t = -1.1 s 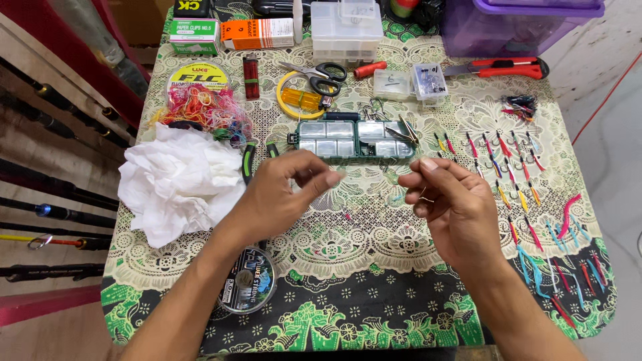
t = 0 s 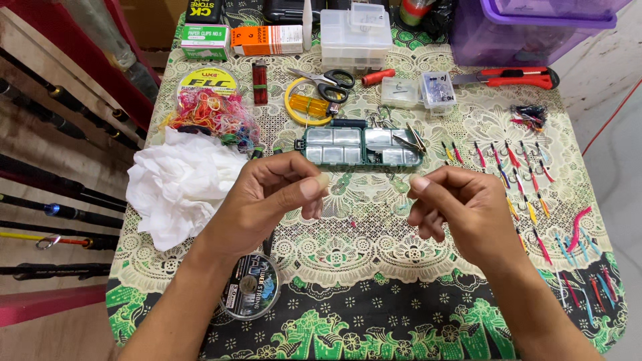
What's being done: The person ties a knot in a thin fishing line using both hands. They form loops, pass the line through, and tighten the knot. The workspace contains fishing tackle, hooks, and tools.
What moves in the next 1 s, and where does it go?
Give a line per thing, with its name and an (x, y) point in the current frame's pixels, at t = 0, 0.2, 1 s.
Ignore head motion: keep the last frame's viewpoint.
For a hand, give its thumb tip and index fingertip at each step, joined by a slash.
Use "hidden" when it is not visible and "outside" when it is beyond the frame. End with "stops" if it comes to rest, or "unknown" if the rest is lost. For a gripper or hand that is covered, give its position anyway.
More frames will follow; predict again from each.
thin clear fishing line with small hook: (369, 183) (369, 184) (316, 172)
left hand: (314, 183)/(326, 189) (320, 190)/(332, 196) (304, 169)/(313, 176)
right hand: (414, 181)/(409, 193) (411, 180)/(411, 217) (442, 205)/(368, 196)

